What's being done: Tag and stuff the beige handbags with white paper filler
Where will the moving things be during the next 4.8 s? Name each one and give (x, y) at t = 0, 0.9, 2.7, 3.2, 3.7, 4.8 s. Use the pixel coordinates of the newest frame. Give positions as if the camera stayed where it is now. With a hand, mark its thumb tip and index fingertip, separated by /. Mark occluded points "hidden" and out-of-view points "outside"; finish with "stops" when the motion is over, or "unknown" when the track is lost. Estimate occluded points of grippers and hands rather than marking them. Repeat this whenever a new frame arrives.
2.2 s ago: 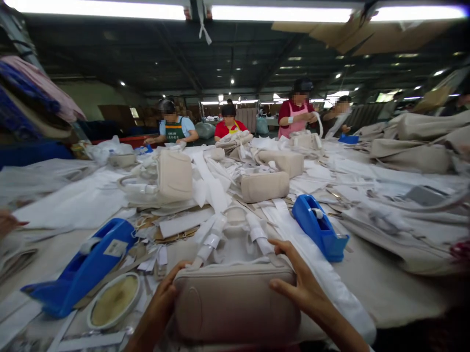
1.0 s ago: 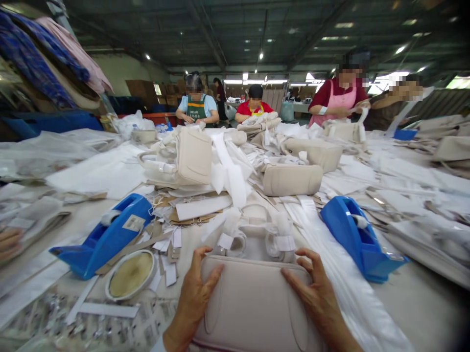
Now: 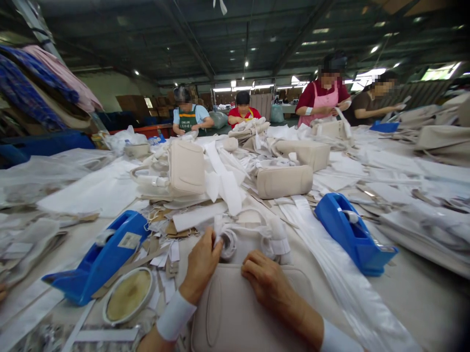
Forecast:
beige handbag with wrapped handles: (246, 313) (252, 286) hidden hidden (267, 267) (272, 268)
brown paper hang tag with string: hidden hidden hidden hidden (252, 164) (277, 180)
left hand: (218, 240)/(217, 243) (258, 220)/(262, 225) unknown
right hand: (247, 269)/(246, 283) (272, 248)/(264, 238) (185, 237)/(182, 241) (177, 230)/(176, 235) (250, 171)/(252, 175) (276, 186)/(277, 186)

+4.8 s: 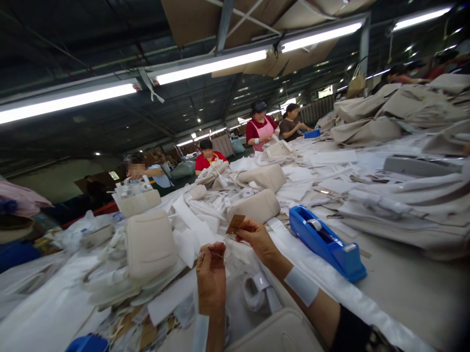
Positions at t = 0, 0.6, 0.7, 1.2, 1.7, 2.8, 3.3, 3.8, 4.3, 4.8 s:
brown paper hang tag with string: (236, 225) (229, 259) (222, 260) (231, 277) (241, 270) hidden hidden hidden (225, 239) (223, 249)
left hand: (209, 248)/(213, 249) (204, 248)/(210, 251) (212, 249)/(218, 254) (205, 250)/(213, 252) (207, 250)/(215, 252) (230, 270)/(230, 270) (228, 271)/(228, 266) (221, 268)/(221, 261) (221, 257)/(214, 258) (215, 256)/(211, 256)
right hand: (236, 232)/(239, 230) (236, 255)/(222, 231) (233, 269)/(219, 225) (221, 268)/(215, 249) (223, 245)/(231, 254) (229, 229)/(237, 232) unknown

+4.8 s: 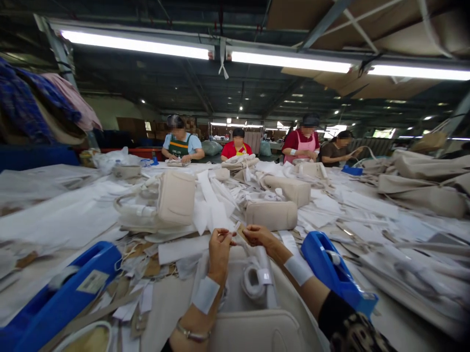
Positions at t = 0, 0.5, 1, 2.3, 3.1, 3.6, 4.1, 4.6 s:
brown paper hang tag with string: (241, 232) (245, 241) (245, 236) hidden hidden hidden hidden hidden
left hand: (233, 234)/(228, 233) (237, 235)/(236, 228) (237, 230)/(239, 229) (247, 252)/(253, 255) (247, 252)/(252, 248) stops
right hand: (244, 231)/(248, 236) (240, 243)/(242, 242) (245, 237)/(246, 238) (283, 230)/(282, 231) unknown

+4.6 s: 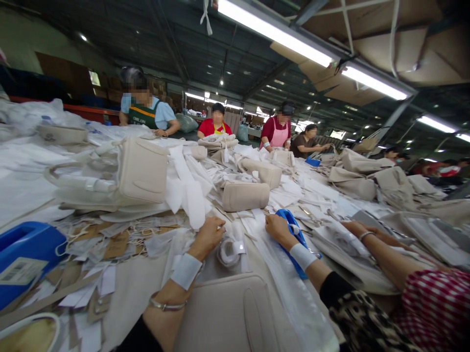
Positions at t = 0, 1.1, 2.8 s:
long white wrapping strip: hidden (277, 248) (230, 234)
left hand: (224, 229)/(228, 227) (242, 237)/(243, 230) (215, 206)/(219, 203)
right hand: (264, 227)/(268, 224) (323, 257)/(316, 257) (235, 239)/(232, 243)

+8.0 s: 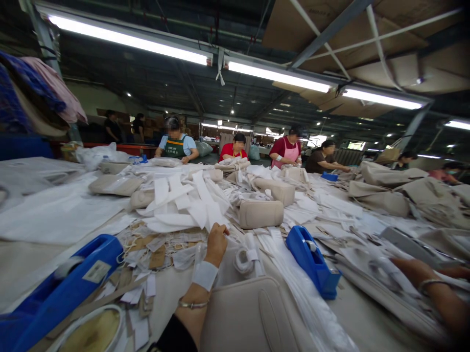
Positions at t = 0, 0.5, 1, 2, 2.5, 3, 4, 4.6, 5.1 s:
long white wrapping strip: (231, 244) (229, 243) (227, 236) (230, 265) (227, 247) (229, 268) (235, 329) (236, 318) outside
left hand: (220, 238)/(229, 237) (221, 228)/(228, 225) (214, 225)/(216, 220) unknown
right hand: (396, 267)/(399, 293) (257, 286)/(252, 291) (228, 238)/(228, 239) (243, 267)/(224, 264) (222, 231)/(219, 236) (229, 279)/(221, 292) (249, 351)/(228, 339) outside/(227, 343) outside

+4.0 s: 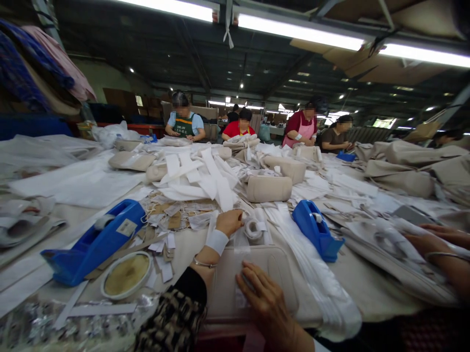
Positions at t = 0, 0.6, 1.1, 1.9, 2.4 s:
long white wrapping strip: (242, 274) (243, 265) (247, 289) outside (245, 297)
left hand: (245, 222)/(240, 220) (236, 279)/(255, 270) (246, 293)/(256, 274) (246, 297)/(255, 273) (238, 284)/(254, 269)
right hand: (253, 287)/(235, 278) (245, 302)/(235, 279) (275, 347)/(255, 340) outside (243, 282)/(237, 291)

